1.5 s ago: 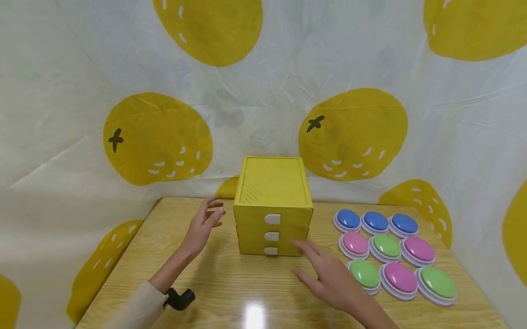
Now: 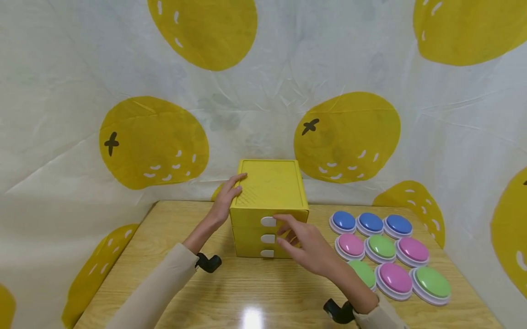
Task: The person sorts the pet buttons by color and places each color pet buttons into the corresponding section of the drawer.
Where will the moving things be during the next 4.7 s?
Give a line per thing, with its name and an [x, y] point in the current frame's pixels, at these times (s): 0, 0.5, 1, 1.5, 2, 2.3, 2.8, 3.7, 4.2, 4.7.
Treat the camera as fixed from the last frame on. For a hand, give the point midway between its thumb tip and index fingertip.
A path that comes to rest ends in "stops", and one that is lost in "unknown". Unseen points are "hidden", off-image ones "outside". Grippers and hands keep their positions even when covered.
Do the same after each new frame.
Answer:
yellow drawer with white handle: [268, 219] [268, 219] [269, 220] [269, 222] [269, 226] [269, 230] [268, 234] [269, 240] [269, 245] [268, 246]
right hand: [279, 231] [278, 228] [277, 226] [276, 229] [276, 237] [275, 244] [275, 256] [274, 269] [276, 282] [275, 285]

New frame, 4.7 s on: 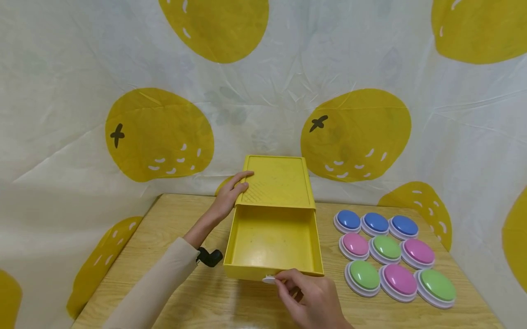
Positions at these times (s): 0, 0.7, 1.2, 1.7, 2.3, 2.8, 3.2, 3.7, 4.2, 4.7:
blue pet button: [348, 220] [348, 220] [348, 220] [348, 220] [348, 220] [348, 220] [348, 219] [347, 218] [353, 201] [347, 187]
right hand: [282, 285] [281, 279] [288, 273] [351, 212] [359, 209] [350, 218] [349, 221] [348, 217] [354, 201] [346, 188]

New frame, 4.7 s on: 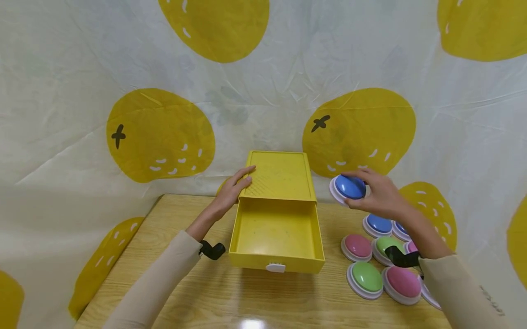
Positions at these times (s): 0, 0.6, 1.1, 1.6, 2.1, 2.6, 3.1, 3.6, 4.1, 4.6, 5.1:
blue pet button: [348, 188] [312, 190] [264, 217] [257, 228] [258, 233] stops
right hand: [349, 189] [313, 192] [264, 219] [257, 232] [258, 238] [260, 238] [303, 203] [365, 191] [379, 215] [379, 224] [377, 219]

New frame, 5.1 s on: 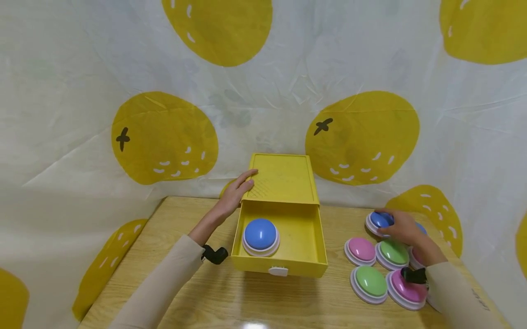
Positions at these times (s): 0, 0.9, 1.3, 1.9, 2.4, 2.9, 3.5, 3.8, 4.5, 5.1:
blue pet button: [380, 222] [366, 191] [336, 196] [302, 221] [299, 226] [295, 223] [292, 216] stops
right hand: [381, 222] [365, 192] [338, 199] [302, 227] [298, 232] [296, 229] [301, 224] [300, 223] [366, 189] [409, 214]

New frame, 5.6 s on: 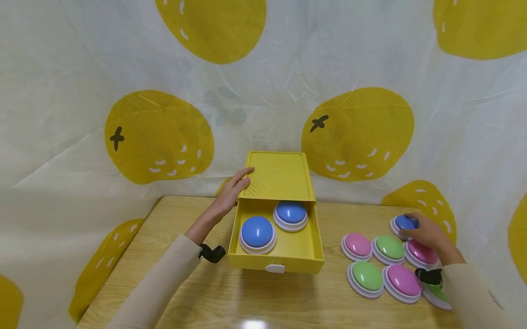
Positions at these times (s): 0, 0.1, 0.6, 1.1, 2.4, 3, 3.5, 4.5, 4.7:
blue pet button: [404, 225] [405, 224] [403, 225] [395, 200] [302, 218] [297, 234] [295, 235] stops
right hand: [410, 224] [409, 224] [408, 225] [395, 200] [304, 223] [295, 237] [293, 239] [295, 244] [297, 245]

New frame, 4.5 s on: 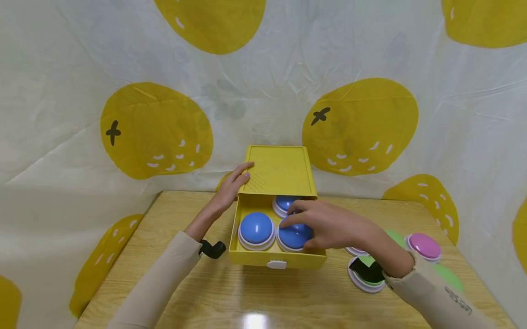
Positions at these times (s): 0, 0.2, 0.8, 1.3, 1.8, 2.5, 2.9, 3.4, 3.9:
yellow drawer with white handle: [276, 247] [276, 247] [276, 247] [276, 247] [276, 247] [276, 244] [277, 240] [277, 227] [276, 212]
right hand: [296, 240] [298, 241] [299, 239] [289, 268] [285, 275] [284, 267] [285, 259] [283, 239] [282, 221]

